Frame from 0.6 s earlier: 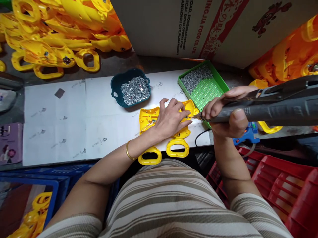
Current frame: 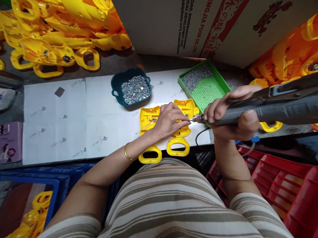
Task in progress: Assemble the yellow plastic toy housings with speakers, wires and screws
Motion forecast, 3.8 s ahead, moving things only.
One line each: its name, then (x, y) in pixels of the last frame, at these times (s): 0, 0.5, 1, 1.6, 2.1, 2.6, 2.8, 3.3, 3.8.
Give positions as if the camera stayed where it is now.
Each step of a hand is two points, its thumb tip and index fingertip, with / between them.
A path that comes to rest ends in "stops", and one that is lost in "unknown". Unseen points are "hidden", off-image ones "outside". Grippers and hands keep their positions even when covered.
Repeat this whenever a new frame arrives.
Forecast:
grey electric screwdriver: (266, 106) (265, 108) (264, 108) (264, 107) (261, 107) (258, 102) (255, 100) (249, 96) (243, 93)
left hand: (190, 124)/(189, 121) (184, 116)/(190, 113) (185, 118)/(195, 114) (185, 116)/(186, 118) (184, 118)/(187, 116) (185, 113)/(186, 112) stops
right hand: (246, 114)/(238, 99) (255, 109)/(249, 97) (253, 109)/(247, 97) (250, 108)/(247, 96) (247, 106)/(244, 95) (240, 103)/(238, 93) (237, 103)/(235, 92) (214, 104)/(215, 91) (204, 104)/(205, 91)

